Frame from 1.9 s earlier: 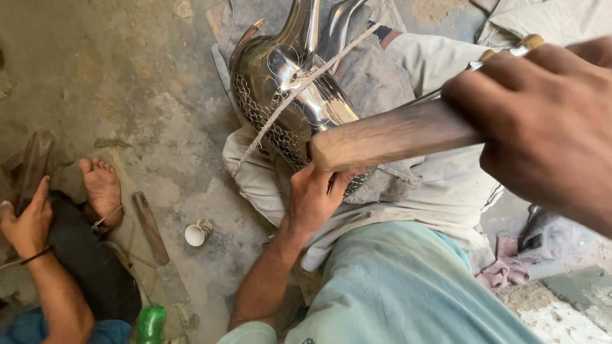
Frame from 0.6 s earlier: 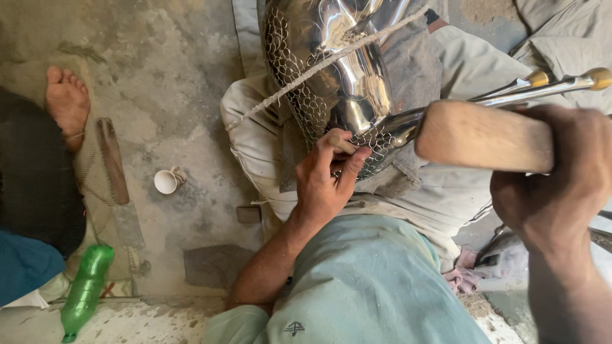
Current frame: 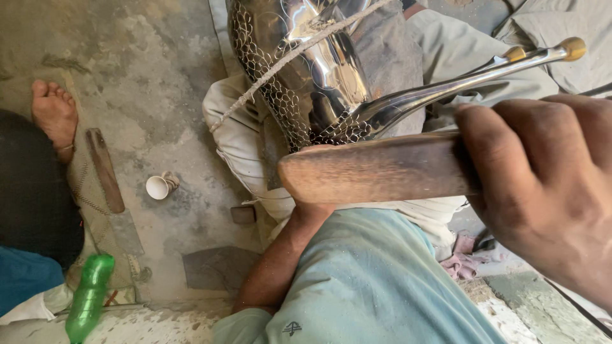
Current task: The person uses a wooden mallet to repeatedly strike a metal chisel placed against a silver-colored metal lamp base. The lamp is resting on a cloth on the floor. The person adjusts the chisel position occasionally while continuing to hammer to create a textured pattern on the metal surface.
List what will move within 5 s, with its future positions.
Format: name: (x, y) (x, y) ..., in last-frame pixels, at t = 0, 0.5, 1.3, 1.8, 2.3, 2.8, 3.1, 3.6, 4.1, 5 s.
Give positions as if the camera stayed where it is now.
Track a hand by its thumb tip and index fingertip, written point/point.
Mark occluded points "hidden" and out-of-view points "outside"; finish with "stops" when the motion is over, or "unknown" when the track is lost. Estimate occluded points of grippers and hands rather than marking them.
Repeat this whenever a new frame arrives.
wooden block mallet: (411, 167) (439, 159) (456, 186) (541, 200) (470, 177) (492, 183) (485, 167) (478, 159) (453, 175) (481, 177)
small chisel: hidden hidden (423, 171) (421, 163) (419, 148) (429, 163) (398, 141) (345, 150) (371, 152) (422, 156)
left hand: (349, 163)/(327, 145) (355, 160)/(343, 141) (391, 158)/(415, 155) (389, 163)/(425, 150) (394, 162)/(412, 142) (393, 155)/(416, 150) (384, 157)/(405, 136) (360, 153)/(346, 144) (347, 163)/(342, 146) (392, 159)/(411, 148)
right hand: (467, 142)/(465, 100) (491, 156)/(499, 122) (460, 198)/(471, 187) (471, 202)/(512, 189) (480, 209)/(495, 188) (481, 196)/(502, 181) (513, 190)/(527, 161) (532, 170)/(538, 150) (503, 164)/(512, 144) (486, 198)/(507, 179)

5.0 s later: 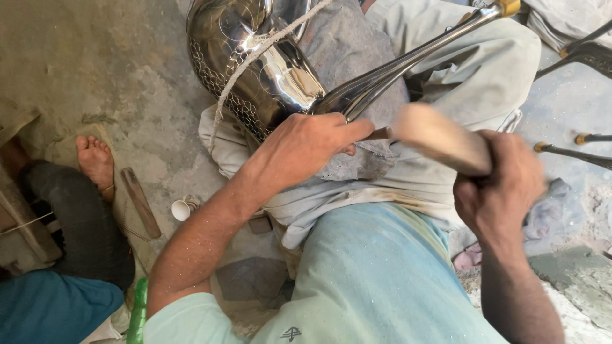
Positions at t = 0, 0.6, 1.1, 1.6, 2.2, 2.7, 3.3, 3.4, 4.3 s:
wooden block mallet: (454, 145) (465, 146) (474, 107) (417, 97) (420, 130) (375, 146) (552, 98) (461, 125) (495, 118)
small chisel: (379, 134) (381, 127) (364, 118) (318, 127) (296, 149) (324, 138) (365, 123) (367, 122) (357, 103)
left hand: (351, 143)/(365, 128) (357, 137)/(382, 115) (341, 128)/(365, 105) (333, 135)/(322, 117) (321, 141)/(302, 135) (325, 149)/(312, 131) (352, 137)/(358, 110) (352, 135)/(363, 108) (356, 130)/(360, 88)
right hand: (465, 166)/(478, 141) (475, 167)/(495, 150) (473, 133)/(480, 108) (456, 119)/(449, 89) (479, 134)/(481, 81) (432, 126)/(419, 95) (481, 129)/(493, 114) (496, 137)/(500, 120) (490, 154)/(510, 127)

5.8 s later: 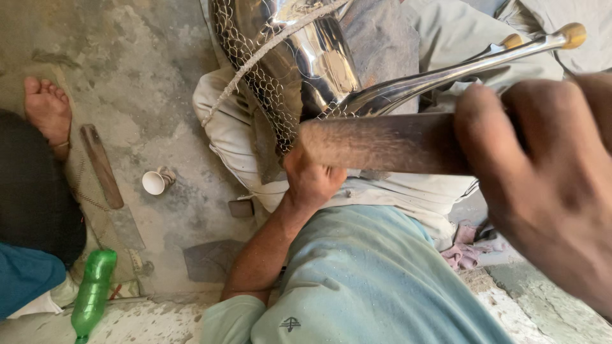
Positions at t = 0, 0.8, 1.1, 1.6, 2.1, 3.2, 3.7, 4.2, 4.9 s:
wooden block mallet: (411, 143) (577, 132) (495, 134) (510, 163) (495, 143) (473, 159) (502, 146) (511, 140) (479, 90)
small chisel: hidden (387, 127) (408, 132) (421, 136) (379, 130) (420, 145) (249, 136) (293, 96) (371, 102)
left hand: (352, 152)/(345, 136) (382, 143)/(391, 114) (381, 139)/(405, 117) (385, 138)/(409, 131) (376, 144)/(381, 123) (380, 143)/(411, 133) (277, 140)/(260, 127) (322, 115)/(303, 93) (353, 121)/(365, 92)
right hand: (474, 142)/(477, 90) (535, 158)/(561, 123) (506, 151)/(538, 126) (463, 169)/(483, 160) (490, 169)/(504, 153) (476, 170)/(498, 152) (464, 153)/(483, 147) (470, 149)/(487, 145) (451, 120)/(482, 87)

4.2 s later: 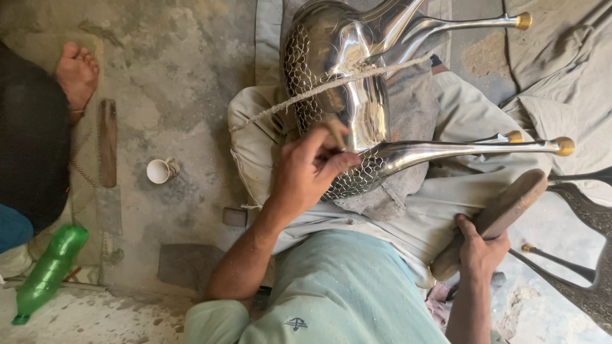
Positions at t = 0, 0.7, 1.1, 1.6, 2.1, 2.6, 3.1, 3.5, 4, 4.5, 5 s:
wooden block mallet: (497, 215) (491, 172) (478, 246) (529, 168) (526, 131) (517, 107) (444, 126) (509, 157) (570, 192) (527, 207) (529, 124)
small chisel: (337, 136) (401, 158) (404, 195) (393, 133) (392, 137) (389, 134) (364, 139) (375, 122) (446, 141) (441, 162) (415, 121)
left hand: (358, 158)/(345, 135) (382, 169)/(399, 149) (377, 181)/(401, 183) (387, 158)/(395, 121) (384, 161)/(392, 129) (377, 155)/(382, 131) (370, 157)/(366, 129) (383, 144)/(375, 116) (423, 160)/(454, 131) (408, 146)/(451, 154) (413, 148)/(411, 125)
right hand: (462, 214)/(477, 214) (463, 189)/(494, 171) (444, 221)/(474, 216) (471, 200)/(517, 186) (504, 167)/(530, 129) (500, 160)/(534, 119) (499, 146)/(494, 94) (527, 188)/(546, 137) (533, 228)/(590, 204) (493, 215)/(535, 191) (527, 176)/(544, 134)

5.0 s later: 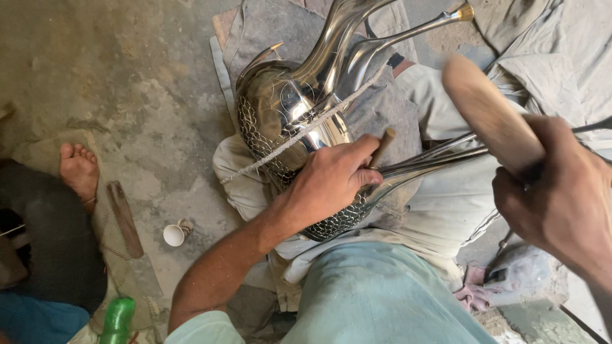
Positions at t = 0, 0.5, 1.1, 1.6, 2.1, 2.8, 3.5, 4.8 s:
wooden block mallet: (497, 122) (453, 141) (498, 138) (468, 225) (531, 180) (477, 203) (561, 221) (470, 119)
small chisel: (381, 150) (367, 166) (387, 157) (423, 209) (374, 153) (404, 187) (392, 167) (387, 154)
left hand: (386, 178)/(378, 156) (380, 180)/(365, 154) (391, 187)/(380, 164) (390, 195)/(420, 197) (380, 182)/(367, 156) (380, 191)/(405, 181) (377, 183)/(389, 163) (413, 172)/(389, 160)
right hand: (510, 176)/(515, 130) (519, 147)/(494, 111) (529, 167)/(532, 127) (470, 232)/(495, 215) (506, 202)/(535, 192) (485, 221)/(505, 189) (512, 206)/(555, 190) (562, 141)/(546, 94)

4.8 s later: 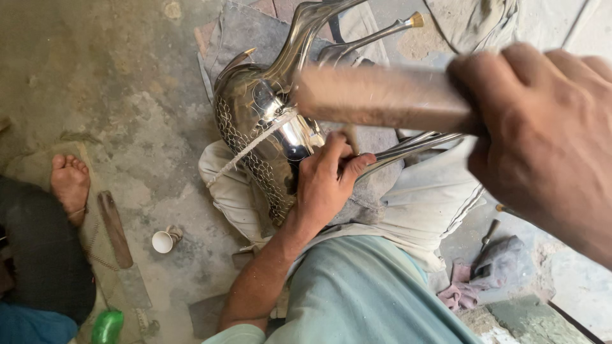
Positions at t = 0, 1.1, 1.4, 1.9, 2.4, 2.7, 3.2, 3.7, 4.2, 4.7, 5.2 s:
wooden block mallet: (406, 100) (534, 158) (463, 118) (460, 108) (383, 93) (382, 91) (548, 97) (455, 106) (528, 164) (512, 136) (448, 102)
small chisel: (349, 143) (419, 152) (386, 132) (355, 144) (329, 146) (341, 140) (389, 129) (376, 127) (419, 145) (413, 136) (367, 129)
left hand: (373, 158)/(353, 149) (392, 162)/(414, 146) (382, 159)/(378, 135) (373, 159)/(357, 140) (354, 154)/(332, 157) (362, 152)/(344, 148) (384, 156)/(384, 125) (378, 155)/(370, 126) (397, 157)/(424, 133) (393, 155)/(410, 128) (378, 152)/(364, 130)
right hand: (483, 114)/(462, 72) (479, 185)/(503, 169) (507, 144)/(506, 114) (503, 130)/(485, 83) (453, 108)/(431, 59) (463, 83)/(432, 53) (523, 147)/(537, 110) (500, 126)/(493, 96) (496, 192)/(531, 164) (486, 173)/(505, 141) (508, 120)/(499, 77)

